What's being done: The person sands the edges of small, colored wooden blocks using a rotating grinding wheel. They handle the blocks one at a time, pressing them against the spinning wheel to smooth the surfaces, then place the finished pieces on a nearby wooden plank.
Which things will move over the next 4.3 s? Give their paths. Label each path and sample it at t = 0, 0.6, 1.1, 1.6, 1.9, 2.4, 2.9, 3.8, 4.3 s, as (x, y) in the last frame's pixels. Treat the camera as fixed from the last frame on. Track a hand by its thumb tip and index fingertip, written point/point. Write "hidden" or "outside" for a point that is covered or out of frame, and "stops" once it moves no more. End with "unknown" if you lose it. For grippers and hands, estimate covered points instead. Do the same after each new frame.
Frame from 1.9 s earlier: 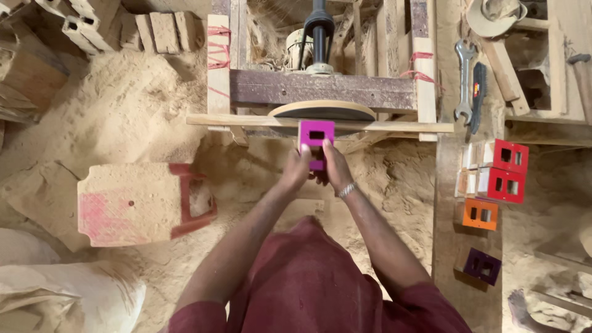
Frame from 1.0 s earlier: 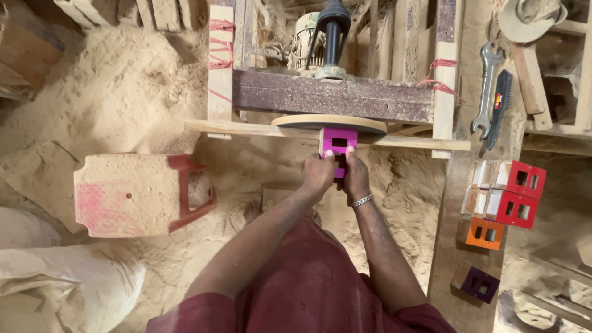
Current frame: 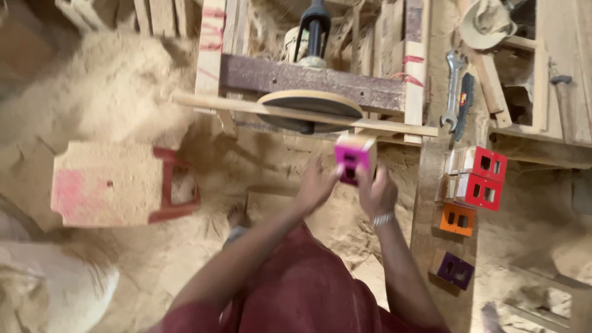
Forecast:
magenta-faced wooden block: (353, 160) (307, 154) (304, 110) (310, 98) (324, 96) (383, 129) (424, 277) (438, 271) (446, 282)
dark purple-faced wooden block: (454, 270) (454, 270) (454, 270) (454, 270) (454, 270) (454, 270) (454, 270) (445, 242) (448, 232)
left hand: (342, 165)/(333, 158) (295, 158)/(305, 158) (302, 115)/(308, 115) (306, 106)/(310, 113) (321, 104)/(324, 110) (355, 150)/(360, 148) (249, 177)/(247, 177) (236, 182)/(229, 184) (233, 193)/(228, 194)
right hand: (360, 160)/(367, 160) (328, 170)/(344, 156) (326, 114)/(315, 119) (326, 105)/(318, 112) (341, 107)/(335, 112) (385, 148)/(374, 153) (397, 282)/(406, 276) (396, 245)/(422, 249) (411, 223)/(427, 226)

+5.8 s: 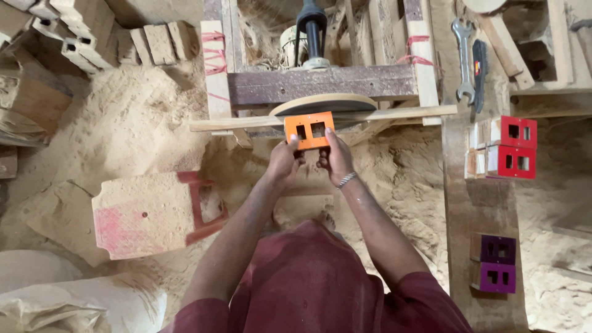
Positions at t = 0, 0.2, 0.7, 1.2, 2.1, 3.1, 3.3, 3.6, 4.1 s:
orange-faced wooden block: (309, 130) (300, 126) (320, 126) (365, 121) (302, 127) (338, 180) (324, 161) (307, 131) (321, 128)
left hand: (293, 137)/(302, 138) (285, 129)/(294, 134) (307, 126)/(315, 136) (351, 120)/(345, 131) (291, 129)/(297, 139) (328, 186)/(329, 174) (314, 167)/(316, 162) (296, 133)/(307, 145) (312, 129)/(318, 140)
right hand: (330, 130)/(323, 142) (320, 123)/(310, 137) (340, 117)/(328, 130) (386, 115)/(372, 128) (321, 120)/(314, 136) (346, 180)/(352, 170) (336, 159)/(322, 163) (317, 124)/(304, 145) (332, 119)/(323, 142)

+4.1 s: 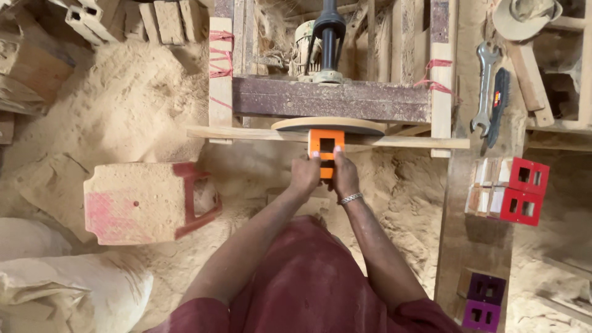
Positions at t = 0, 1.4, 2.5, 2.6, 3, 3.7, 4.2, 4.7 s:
orange-faced wooden block: (326, 152) (316, 207) (332, 144) (343, 147) (383, 151) (332, 192) (317, 151) (337, 148)
left hand: (317, 152)/(321, 163) (305, 212)/(302, 199) (328, 149)/(330, 153) (339, 151)/(340, 157) (385, 161)/(375, 166) (322, 191)/(326, 190) (309, 150)/(312, 156) (329, 147)/(331, 154)
right hand: (339, 147)/(326, 168) (334, 222)/(338, 209) (357, 144)/(340, 154) (368, 145)/(350, 152) (407, 155)/(388, 164) (348, 191)/(331, 197) (333, 143)/(318, 161) (350, 140)/(336, 155)

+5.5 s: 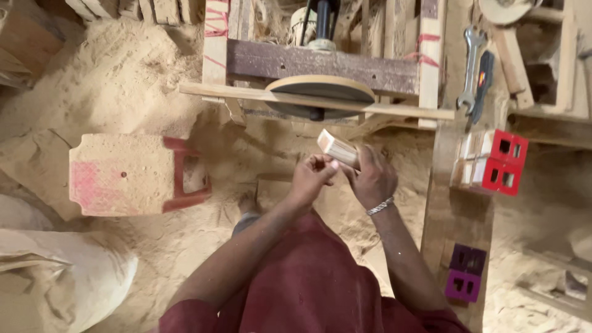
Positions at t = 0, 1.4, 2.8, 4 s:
orange-faced wooden block: (339, 150) (321, 96) (452, 246) (477, 267)
red-faced wooden block: (498, 177) (498, 177) (498, 177) (472, 166)
left hand: (334, 165)/(331, 161) (317, 100)/(319, 103) (262, 167)/(257, 168) (303, 184)/(299, 184)
right hand: (339, 166)/(360, 150) (336, 100)/(330, 107) (435, 259)/(438, 248) (440, 166)/(454, 168)

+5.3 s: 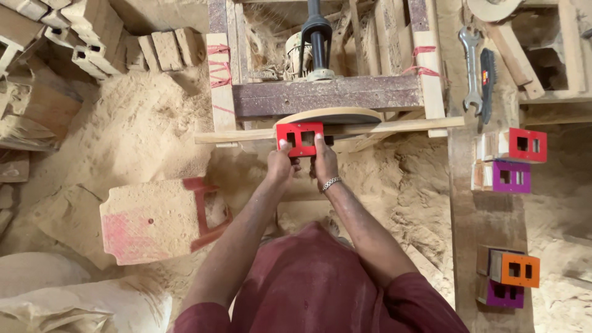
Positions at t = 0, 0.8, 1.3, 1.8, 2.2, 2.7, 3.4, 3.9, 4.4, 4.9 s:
red-faced wooden block: (300, 139) (361, 129) (349, 217) (305, 157) (294, 138) (354, 133) (315, 176) (297, 142) (325, 133) (356, 136)
left hand: (287, 142)/(294, 148) (348, 126)/(348, 132) (331, 220)/(329, 195) (292, 158)/(300, 162) (285, 137)/(293, 148) (344, 135)/(346, 144) (309, 176)/(316, 175) (292, 144)/(298, 156) (319, 138)/(321, 147) (353, 136)/(352, 144)
right hand: (321, 135)/(314, 155) (385, 124)/(372, 138) (361, 223)/(360, 194) (330, 153)/(321, 164) (317, 130)/(310, 147) (376, 128)/(364, 146) (326, 169)/(317, 179) (311, 137)/(302, 158) (340, 129)/(329, 151) (372, 129)/(362, 148)

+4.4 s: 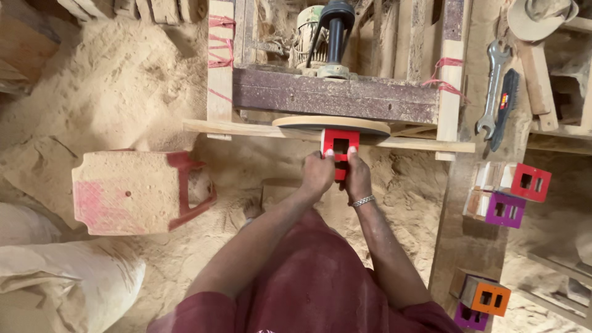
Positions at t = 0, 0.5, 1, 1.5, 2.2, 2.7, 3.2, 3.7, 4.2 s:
red-faced wooden block: (339, 153) (371, 155) (341, 199) (314, 154) (362, 151) (320, 211) (308, 146) (320, 142) (357, 142)
left hand: (330, 150)/(330, 159) (366, 154)/(362, 160) (328, 203)/(331, 192) (304, 147)/(307, 166) (353, 148)/(349, 156) (307, 210)/(307, 197) (291, 145)/(303, 150) (304, 143)/(308, 151) (342, 142)/(338, 149)
right hand: (355, 147)/(338, 165) (387, 151)/(372, 167) (354, 202)/(343, 194) (326, 148)/(311, 167) (376, 146)/(360, 164) (335, 221)/(345, 200) (328, 148)/(320, 163) (342, 142)/(329, 156) (381, 141)/(365, 152)

